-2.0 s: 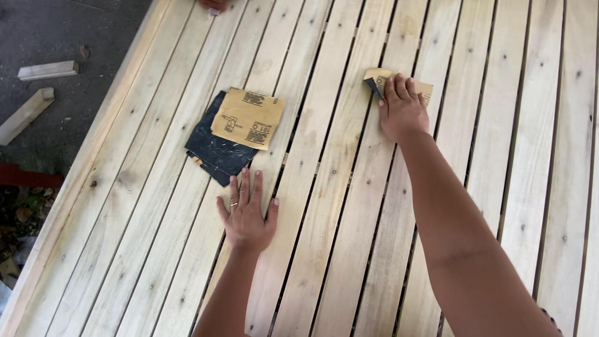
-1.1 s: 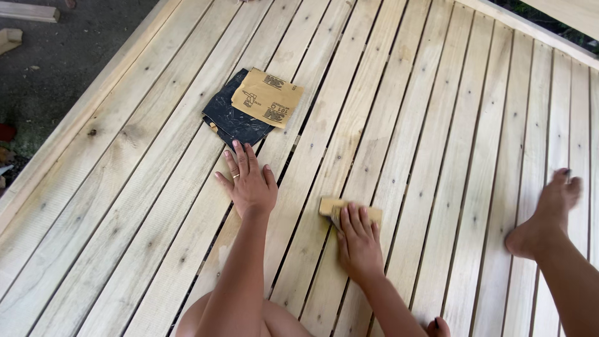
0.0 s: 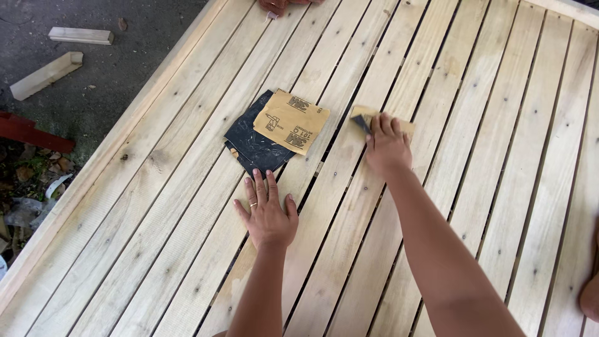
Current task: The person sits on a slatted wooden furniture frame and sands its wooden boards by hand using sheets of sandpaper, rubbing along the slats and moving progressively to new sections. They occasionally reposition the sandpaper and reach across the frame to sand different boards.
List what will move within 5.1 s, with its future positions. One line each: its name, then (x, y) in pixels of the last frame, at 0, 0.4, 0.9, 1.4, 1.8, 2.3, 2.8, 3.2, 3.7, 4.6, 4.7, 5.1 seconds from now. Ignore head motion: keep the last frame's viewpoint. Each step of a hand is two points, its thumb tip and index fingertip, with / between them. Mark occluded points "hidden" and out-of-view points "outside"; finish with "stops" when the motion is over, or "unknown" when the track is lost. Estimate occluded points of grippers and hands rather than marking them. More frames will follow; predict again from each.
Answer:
folded sandpaper, tan back and black grit: (382, 124) (346, 242) (417, 177) (416, 161) (420, 162) (412, 162) (407, 164) (396, 159) (410, 154) (430, 136) (420, 144) (420, 137)
right hand: (370, 136)/(377, 116) (338, 256)/(340, 229) (432, 168)/(425, 190) (413, 160)/(414, 174) (418, 157)/(417, 172) (410, 157)/(410, 172) (405, 154)/(407, 170) (391, 152)/(396, 163) (407, 145)/(411, 159) (429, 133)/(428, 146) (419, 136)/(421, 148) (418, 131)/(420, 145)

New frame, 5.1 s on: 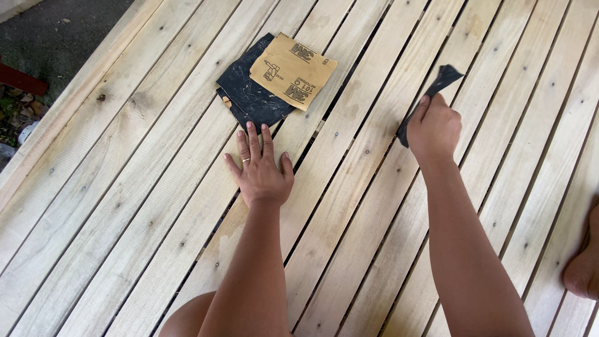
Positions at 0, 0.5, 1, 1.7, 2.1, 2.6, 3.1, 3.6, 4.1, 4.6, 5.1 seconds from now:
folded sandpaper, tan back and black grit: (428, 104) (433, 104) (409, 130) (380, 150) (366, 141) (365, 134) (354, 216) (368, 105) (361, 195) (370, 151) (376, 133)
left hand: (283, 154)/(263, 125) (283, 154)/(262, 125) (283, 154)/(262, 125) (277, 157)/(257, 127) (279, 156)/(258, 128) (271, 159)/(252, 129) (274, 157)/(260, 125) (287, 161)/(275, 125) (287, 160)/(277, 126) (293, 159)/(283, 124) (295, 161)/(284, 127)
right hand: (427, 97)/(426, 114) (429, 101)/(427, 114) (417, 118)/(419, 135) (359, 161)/(367, 139) (348, 159)/(352, 133) (347, 148)/(355, 126) (338, 230)/(344, 205) (351, 115)/(360, 93) (348, 213)/(351, 188) (356, 170)/(360, 147) (359, 149)/(366, 126)

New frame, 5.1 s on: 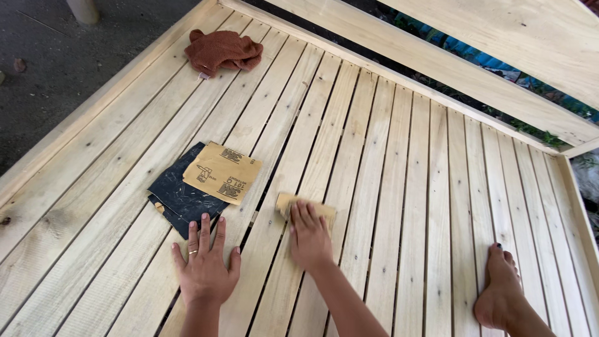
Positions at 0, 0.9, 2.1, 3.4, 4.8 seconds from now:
folded sandpaper, tan back and black grit: (306, 212) (301, 217) (302, 201) (291, 196) (291, 169)
right hand: (294, 228)/(296, 206) (287, 234)/(294, 211) (290, 215)/(292, 196) (279, 205)/(278, 190) (277, 177)/(281, 162)

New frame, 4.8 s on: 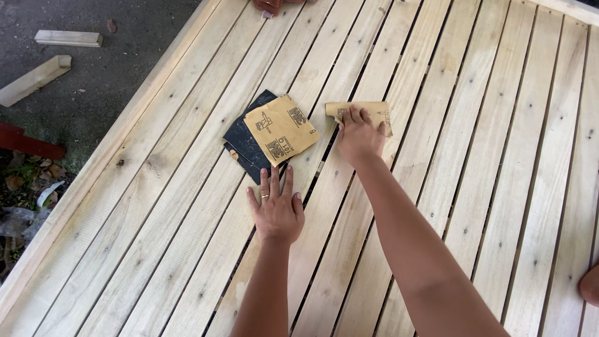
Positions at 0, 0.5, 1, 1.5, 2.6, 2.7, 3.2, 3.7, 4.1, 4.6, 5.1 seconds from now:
folded sandpaper, tan back and black grit: (358, 117) (352, 127) (375, 283) (389, 115) (376, 202) (378, 246) (368, 128) (363, 178) (369, 167) (328, 154) (350, 150)
left hand: (295, 195)/(287, 167) (294, 197)/(286, 167) (295, 191)/(286, 163) (293, 196)/(284, 166) (294, 192)/(287, 163) (294, 192)/(287, 163) (294, 192)/(287, 162) (288, 183)/(275, 165) (354, 162)/(327, 131) (342, 160)/(344, 143) (369, 163)/(368, 141)
right hand: (343, 126)/(347, 110) (338, 137)/(342, 120) (371, 309)/(359, 272) (370, 122)/(376, 104) (364, 224)/(366, 198) (364, 263)/(365, 234) (352, 138)/(357, 121) (357, 198)/(354, 178) (387, 166)/(374, 162) (409, 181)/(415, 168) (395, 215)/(409, 190)

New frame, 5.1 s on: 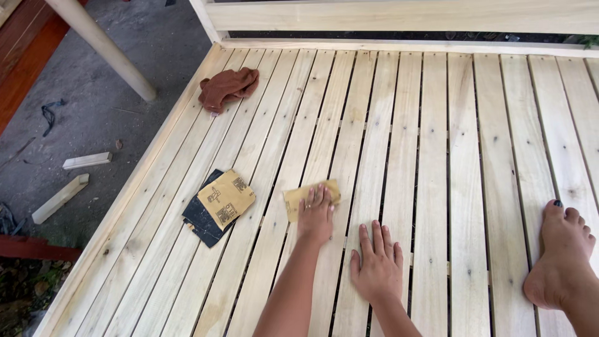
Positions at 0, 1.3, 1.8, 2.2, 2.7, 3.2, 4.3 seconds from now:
folded sandpaper, tan back and black grit: (312, 199) (303, 224) (307, 231) (285, 213) (334, 218) (361, 251) (365, 182)
left hand: (331, 207)/(326, 188) (321, 234)/(318, 213) (310, 211)/(309, 218) (266, 190)/(275, 193) (273, 219)/(274, 213) (279, 250)/(262, 229) (278, 255)/(261, 230)
right hand: (355, 251)/(364, 225) (358, 239)/(362, 214) (341, 218)/(351, 208) (281, 195)/(284, 198) (325, 219)/(309, 200) (330, 248)/(333, 222) (339, 189)/(342, 171)

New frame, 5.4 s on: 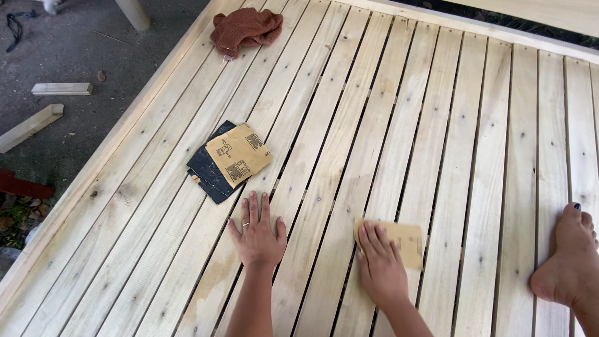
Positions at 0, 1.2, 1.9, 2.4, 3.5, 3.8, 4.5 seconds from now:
folded sandpaper, tan back and black grit: (388, 243) (362, 163) (384, 246) (390, 208) (417, 274) (418, 191) (365, 239)
left hand: (278, 220)/(263, 194) (279, 224)/(264, 197) (282, 220)/(267, 193) (279, 220)/(264, 193) (319, 226)/(310, 197) (318, 230)/(309, 200) (332, 221)/(317, 201)
right hand: (361, 252)/(363, 229) (336, 169)/(338, 150) (354, 254)/(355, 226) (363, 217)/(365, 194) (386, 278)/(387, 252) (390, 192)/(394, 172) (363, 243)/(360, 240)

